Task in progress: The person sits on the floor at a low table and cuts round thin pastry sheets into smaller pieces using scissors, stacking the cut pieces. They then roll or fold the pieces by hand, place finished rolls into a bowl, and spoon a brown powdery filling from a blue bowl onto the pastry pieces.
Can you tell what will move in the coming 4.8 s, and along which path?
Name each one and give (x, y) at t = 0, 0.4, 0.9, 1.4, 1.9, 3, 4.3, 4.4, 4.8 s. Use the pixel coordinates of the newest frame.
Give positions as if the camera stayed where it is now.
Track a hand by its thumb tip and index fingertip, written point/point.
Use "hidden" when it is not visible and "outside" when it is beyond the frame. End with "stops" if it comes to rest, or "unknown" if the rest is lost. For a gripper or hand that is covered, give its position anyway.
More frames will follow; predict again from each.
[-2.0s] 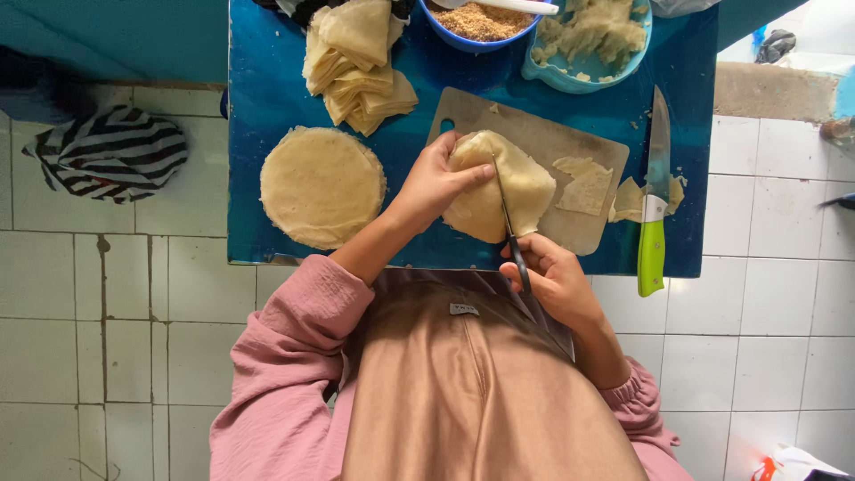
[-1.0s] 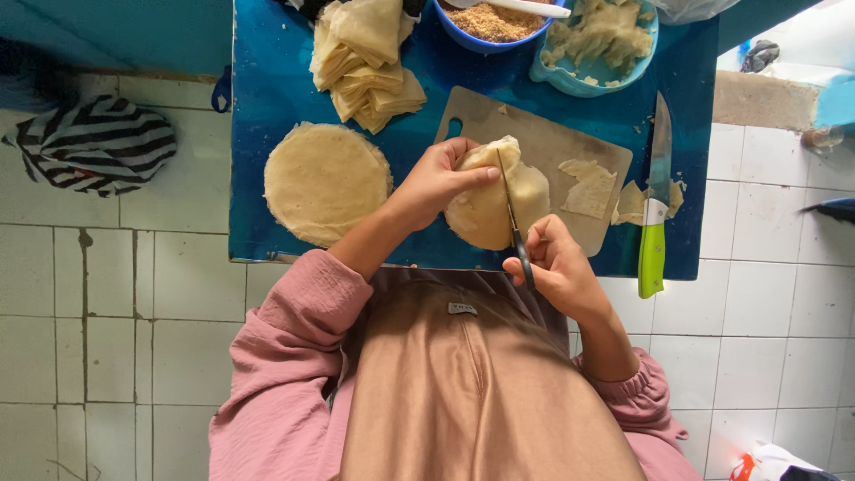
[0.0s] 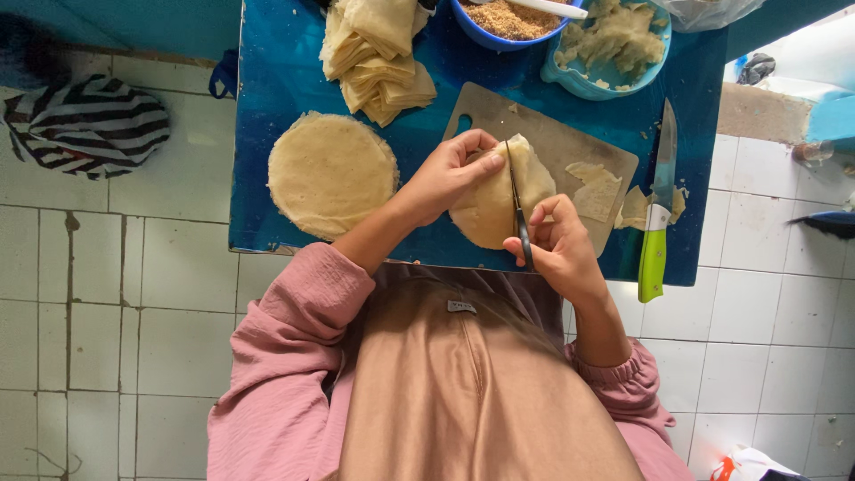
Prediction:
black-handled scissors: (520, 216) (519, 206) (548, 133) (580, 158) (509, 283) (461, 276) (460, 266) (458, 263) (454, 259)
stack of thin pastry sheets: (500, 194) (500, 195) (492, 202) (487, 192) (436, 200) (429, 221) (440, 227) (442, 236) (439, 234)
left hand: (498, 154)/(503, 154) (498, 154)/(502, 154) (491, 148)/(504, 151) (470, 218)/(486, 187) (435, 212)/(436, 196) (422, 228)/(425, 210) (431, 212)/(441, 218) stops
right hand: (512, 241)/(536, 222) (511, 231)/(534, 212) (505, 179)/(527, 148) (538, 180)/(551, 163) (508, 324)/(503, 290) (458, 313)/(458, 295) (453, 303)/(459, 284) (449, 302)/(457, 282) (445, 291)/(454, 278)

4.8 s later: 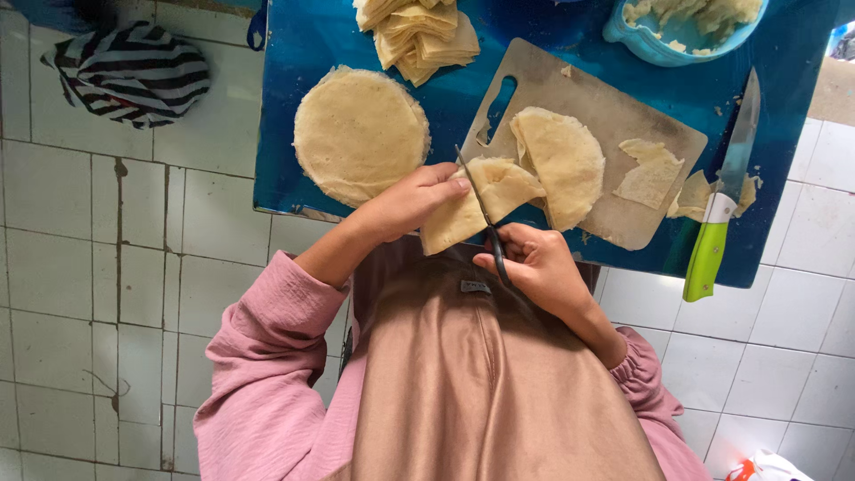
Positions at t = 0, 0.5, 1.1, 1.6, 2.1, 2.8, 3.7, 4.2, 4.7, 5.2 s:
black-handled scissors: (490, 228) (483, 228) (597, 235) (691, 227) (684, 221) (623, 255) (503, 285) (505, 288) (516, 290) (514, 285)
stack of thin pastry sheets: (477, 200) (473, 202) (514, 201) (511, 197) (481, 99) outside stops
half-round stack of pastry sheets: (562, 162) (562, 162) (562, 162) (562, 162) (562, 162) (558, 184) (499, 234) (497, 238) (489, 242) (490, 241)
left hand: (467, 181)/(479, 189) (464, 190)/(474, 194) (499, 211)/(522, 173) (505, 205)/(507, 168) unknown
right hand: (478, 261)/(488, 248) (470, 261)/(479, 246) (581, 282)/(570, 248) (662, 269)/(650, 236) (653, 254)/(645, 233) (603, 291)/(600, 260) (503, 323)/(497, 303) (500, 327)/(501, 305) (518, 333)/(511, 303) (514, 325)/(515, 303)

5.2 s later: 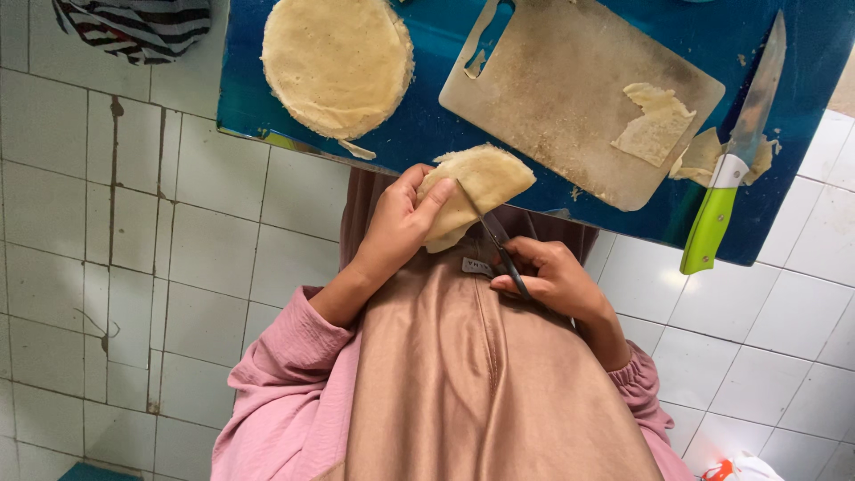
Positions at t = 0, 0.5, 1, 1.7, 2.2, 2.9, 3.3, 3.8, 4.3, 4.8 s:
black-handled scissors: (498, 244) (492, 235) (479, 211) (474, 200) (571, 201) (610, 175) (609, 184) (603, 183) (553, 216) (507, 246)
half-round stack of pastry sheets: (474, 188) (476, 188) (466, 177) (463, 174) (484, 144) (377, 4) outside outside stops
round stack of pastry sheets: (337, 63) (337, 63) (337, 63) (337, 63) (337, 63) (337, 63) (337, 63) (345, 41) (422, 56) (494, 89)
left hand: (453, 188)/(452, 183) (450, 179)/(454, 180) (446, 164)/(455, 158) (440, 157)/(453, 164) (489, 163)/(485, 120) (388, 27)/outside outside (345, 22)/outside (418, 63)/(393, 22) (480, 76)/(470, 44)
right hand: (493, 284)/(498, 264) (484, 275)/(495, 253) (468, 254)/(479, 232) (463, 236)/(470, 221) (574, 255)/(544, 226) (620, 232)/(584, 207) (613, 236)/(582, 208) (606, 237)/(574, 208) (551, 265)/(531, 234) (507, 282)/(492, 266)

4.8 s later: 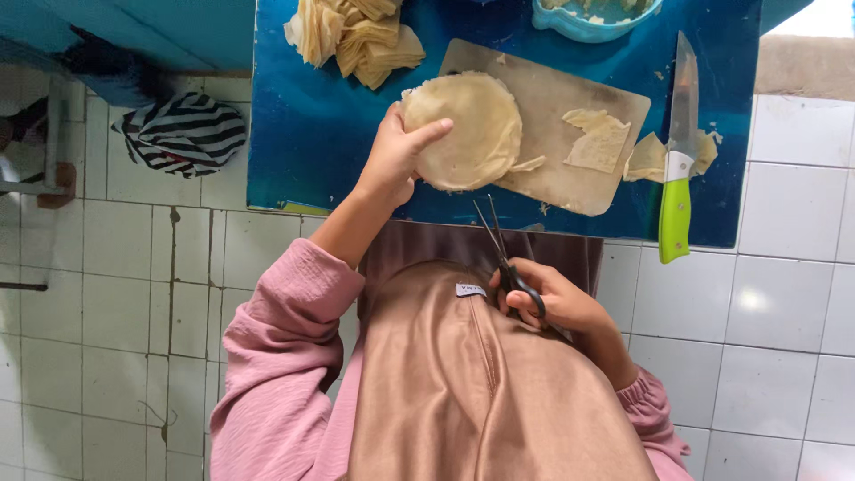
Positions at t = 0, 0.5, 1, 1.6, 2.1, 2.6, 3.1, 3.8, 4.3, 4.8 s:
black-handled scissors: (505, 265) (472, 269) (469, 276) (474, 272) (478, 268) (474, 257) (467, 259) (474, 263) (472, 268) (468, 259)
round stack of pastry sheets: (462, 131) (429, 187) (409, 216) (412, 215) (412, 218) (415, 221) (408, 231) stops
left hand: (449, 123)/(439, 101) (416, 201)/(400, 176) (405, 238)/(385, 217) (441, 226)/(438, 203) (444, 231)/(444, 209) (427, 222)/(429, 208) (413, 209)/(421, 197) (421, 213)/(420, 192) (420, 217)/(420, 195) (418, 221)/(418, 195)
right hand: (509, 297)/(496, 286) (474, 307)/(467, 289) (461, 308)/(463, 294) (467, 300)/(473, 289) (472, 298)/(478, 290) (471, 288)/(475, 279) (466, 293)/(471, 280) (470, 298)/(474, 277) (470, 304)/(473, 278) (463, 295)/(466, 272)

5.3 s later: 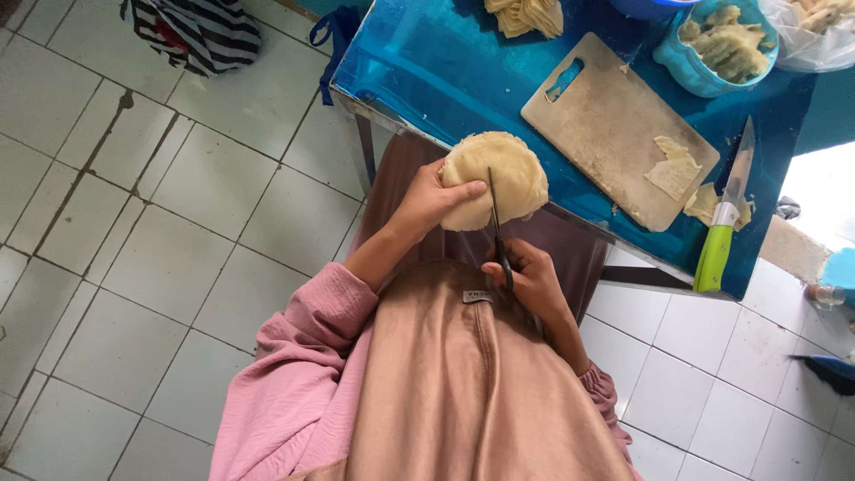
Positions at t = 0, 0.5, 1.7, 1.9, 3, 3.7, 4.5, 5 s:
black-handled scissors: (498, 239) (501, 225) (472, 172) (474, 167) (470, 158) (473, 149) (469, 130) (469, 128)
round stack of pastry sheets: (493, 179) (496, 177) (466, 128) (465, 125) (460, 120) (458, 116) stops
left hand: (482, 186)/(483, 164) (486, 187)/(489, 169) (472, 82)/(469, 75) (468, 75)/(466, 78) (456, 72)/(458, 71) (457, 68)/(455, 65) stops
right hand: (485, 266)/(490, 257) (485, 253)/(491, 245) (449, 187)/(462, 198) (455, 186)/(465, 193) (453, 174)/(461, 184) (452, 172)/(459, 173) (448, 143)/(458, 156) (450, 148)/(463, 156)

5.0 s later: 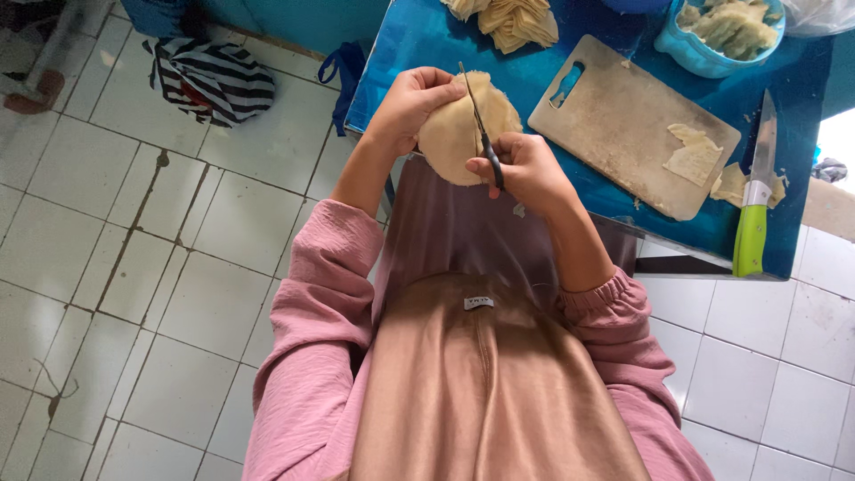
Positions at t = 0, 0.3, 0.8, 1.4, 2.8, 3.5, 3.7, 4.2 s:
black-handled scissors: (485, 140) (542, 91) (528, 46) (515, 189) (499, 84) (493, 76) (491, 68) (511, 66)
round stack of pastry sheets: (468, 128) (461, 131) (454, 102) (461, 81) (468, 58) (462, 60) (461, 70) (457, 64)
left hand: (464, 81)/(464, 84) (455, 93)/(462, 83) (452, 117)/(462, 91) (471, 72)/(475, 65) (477, 37)/(490, 41) (469, 33)/(483, 38) (471, 43)/(484, 45) (462, 46)/(475, 41)
right hand: (469, 162)/(483, 167) (486, 133)/(507, 104) (492, 70)/(512, 43) (507, 215)/(504, 205) (480, 119)/(514, 114) (474, 103)/(501, 104) (470, 100)/(498, 100) (489, 90)/(506, 88)

